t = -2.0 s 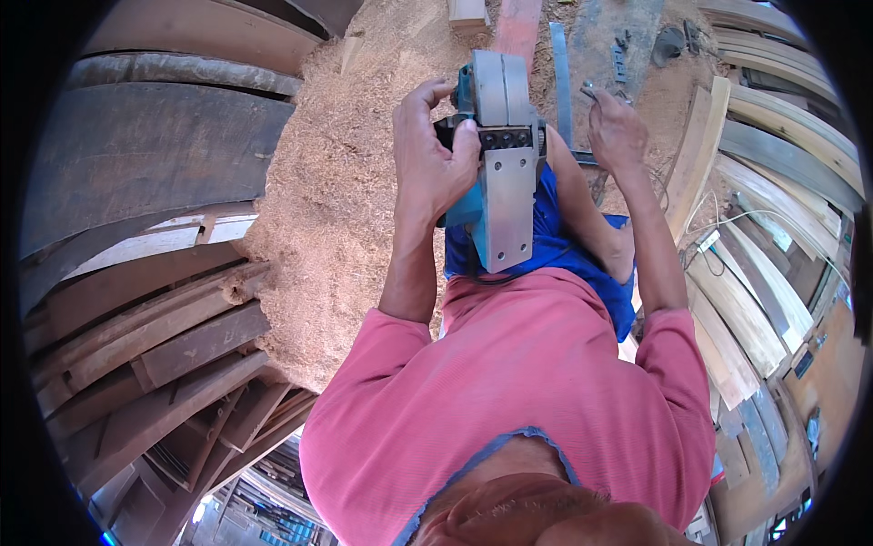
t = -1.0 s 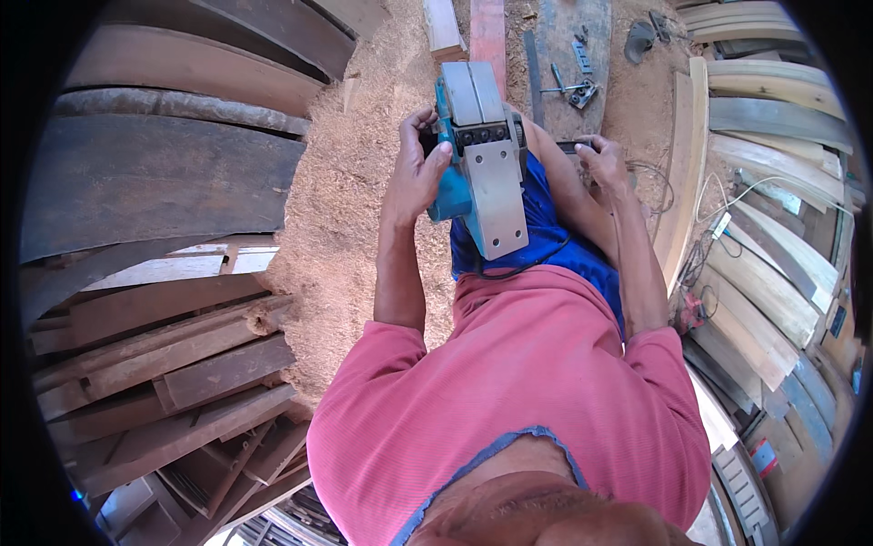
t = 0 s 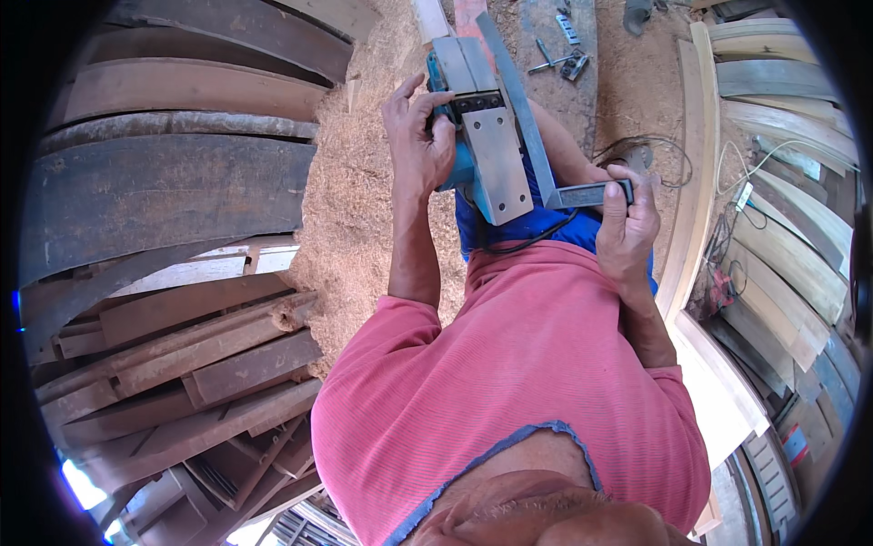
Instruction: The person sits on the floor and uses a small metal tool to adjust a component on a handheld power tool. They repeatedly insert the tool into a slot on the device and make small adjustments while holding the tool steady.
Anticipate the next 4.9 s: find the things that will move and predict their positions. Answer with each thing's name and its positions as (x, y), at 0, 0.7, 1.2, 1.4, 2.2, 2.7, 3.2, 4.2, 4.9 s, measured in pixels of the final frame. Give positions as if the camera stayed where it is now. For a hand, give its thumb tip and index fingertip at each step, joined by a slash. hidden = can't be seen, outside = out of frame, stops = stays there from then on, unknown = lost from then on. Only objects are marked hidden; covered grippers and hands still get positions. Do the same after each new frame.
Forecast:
metal try square with black handle: (527, 126) (512, 127) (512, 128) (512, 127) (513, 134) (515, 134) (483, 137) (478, 141) (478, 144)
left hand: (436, 122)/(448, 95) (444, 122)/(453, 98) (443, 125)/(463, 105) (439, 123)/(457, 99) (439, 125)/(461, 104) (436, 122)/(451, 96) (437, 123)/(453, 96) (438, 122)/(452, 97) (442, 125)/(458, 102)
right hand: (612, 184)/(608, 170) (587, 194)/(584, 179) (588, 194)/(585, 180) (588, 193)/(586, 180) (590, 204)/(587, 190) (591, 207)/(586, 193) (578, 208)/(574, 193) (563, 221)/(562, 204) (564, 226)/(563, 209)

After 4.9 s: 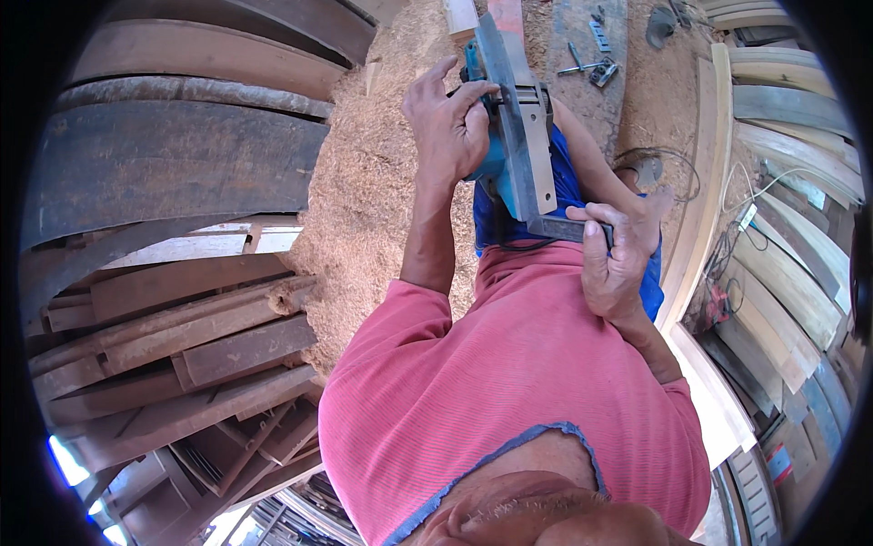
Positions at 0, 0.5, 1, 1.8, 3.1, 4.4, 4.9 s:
metal try square with black handle: (513, 132) (507, 123) (506, 120) (500, 120) (497, 119) (547, 73) (548, 68)
left hand: (474, 110)/(491, 89) (488, 101)/(473, 80) (480, 89)/(470, 72) (461, 103)/(489, 96) (458, 104)/(482, 89) (455, 105)/(448, 74) (447, 122)/(468, 91)
right hand: (590, 223)/(591, 206) (585, 216)/(585, 200) (586, 215)/(586, 199) (582, 216)/(583, 199) (581, 214)/(581, 197) (614, 113)/(611, 110) (617, 109)/(622, 96)

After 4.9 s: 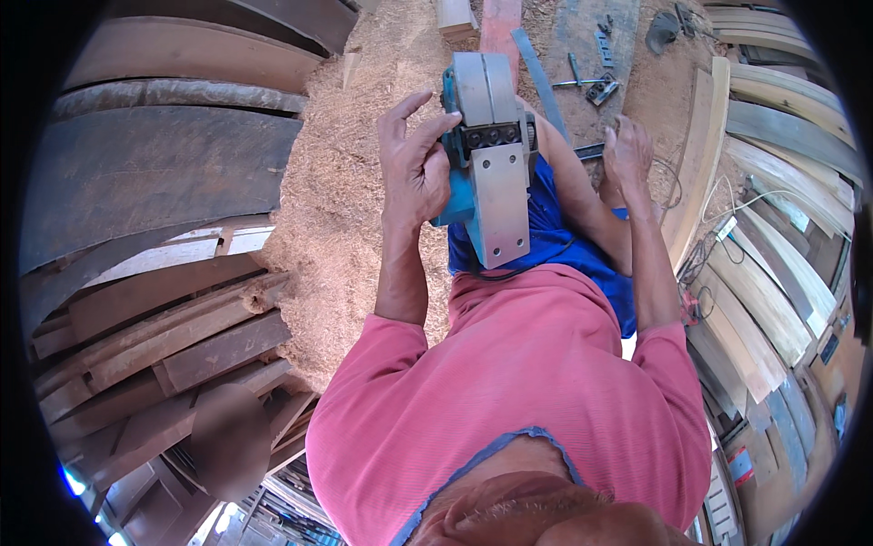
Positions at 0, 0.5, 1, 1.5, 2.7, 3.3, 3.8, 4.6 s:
small T-handle socket wrench: (576, 81) (569, 71) (588, 104) (509, 148) (519, 136) (508, 135) (499, 134) (509, 143)
left hand: (429, 152)/(455, 118) (435, 155)/(462, 126) (451, 139)/(451, 105) (475, 128)/(451, 99) (449, 146)/(475, 124) (451, 154)/(473, 139) (443, 150)/(463, 122) (446, 145)/(465, 125)
right hand: (610, 130)/(617, 116) (581, 84)/(573, 73) (592, 108)/(588, 97) (525, 144)/(522, 136) (534, 143)/(524, 108) (518, 155)/(492, 126) (509, 165)/(480, 131) (521, 165)/(504, 124)

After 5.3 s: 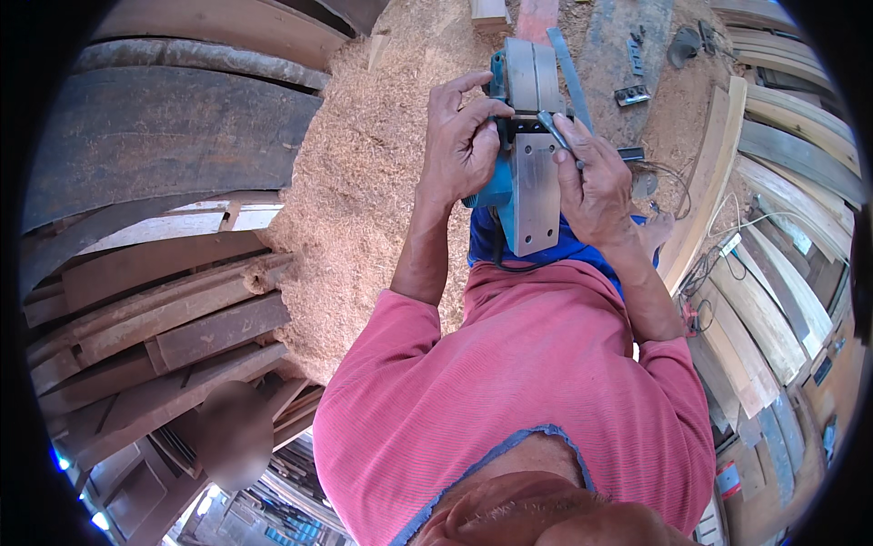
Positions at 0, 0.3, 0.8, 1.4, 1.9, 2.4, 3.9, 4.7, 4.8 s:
teal electric hand planer: (529, 145) (532, 145) (529, 146) (512, 144) (510, 144) (509, 143) (524, 142) (530, 147) (530, 147)
metal try square with black handle: (577, 96) (577, 96) (577, 96) (577, 96) (577, 96) (581, 99) (572, 202) (560, 205) (561, 204)
small T-handle socket wrench: (558, 135) (553, 137) (550, 145) (633, 127) (613, 115) (607, 129) stops
left hand: (486, 127)/(503, 102) (515, 123)/(488, 82) (511, 115)/(485, 78) (490, 117)/(466, 80) (485, 116)/(462, 83) (482, 115)/(463, 85) (472, 114)/(499, 91) (488, 115)/(514, 99) (487, 115)/(513, 100)
right hand: (564, 148)/(556, 113) (573, 154)/(555, 121) (549, 145)/(542, 123) (618, 129)/(613, 117) (605, 132)/(600, 124) (626, 153)/(640, 137) (592, 258)/(590, 242) (587, 263)/(584, 252) (587, 262)/(584, 251)

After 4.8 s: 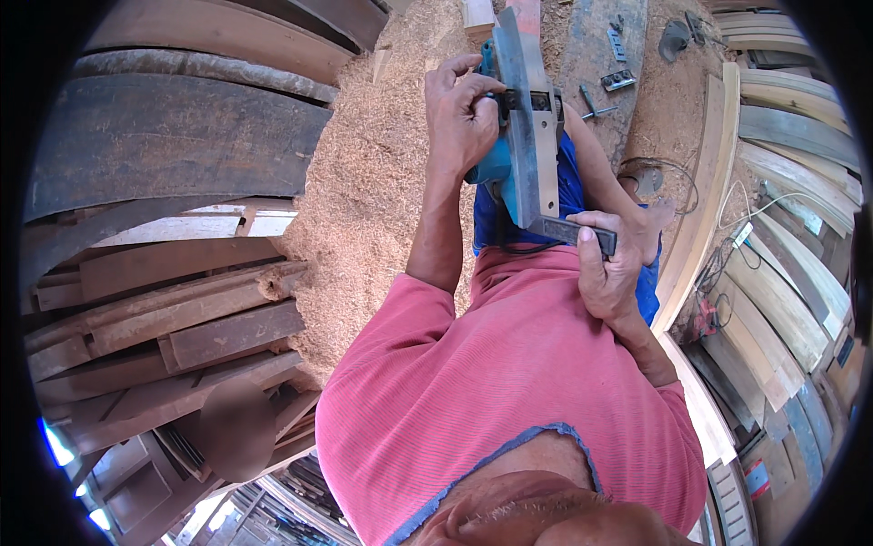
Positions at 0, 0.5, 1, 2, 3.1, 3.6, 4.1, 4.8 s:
left hand: (475, 103)/(498, 87) (478, 108)/(504, 97) (479, 108)/(504, 100) (473, 106)/(495, 91) (484, 109)/(485, 84) (482, 99)/(476, 78) (464, 109)/(489, 95) (463, 109)/(484, 95)

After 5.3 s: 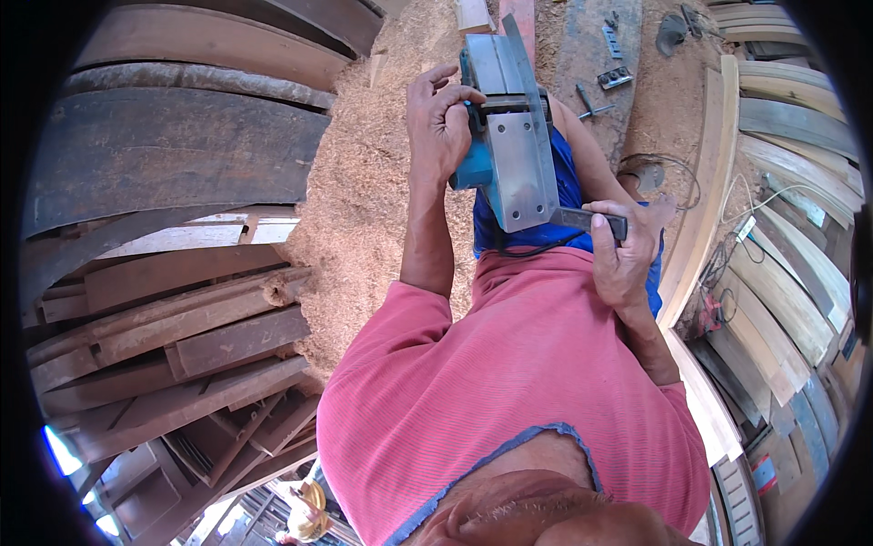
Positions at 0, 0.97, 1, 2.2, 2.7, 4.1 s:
metal try square with black handle: (540, 128) (553, 144) (553, 144) (553, 83) (527, 65) (527, 65)
small T-handle socket wrench: (591, 109) (591, 109) (591, 109) (591, 109) (588, 103) (514, 81)
left hand: (457, 110)/(478, 96) (459, 119)/(478, 107) (460, 118)/(477, 107) (468, 109)/(456, 81) (478, 109)/(459, 83) (492, 108)/(464, 78)
right hand: (599, 215)/(596, 205) (596, 226)/(594, 218) (596, 226)/(593, 218) (620, 124)/(629, 107) (597, 115)/(592, 104) (554, 113)/(551, 99)

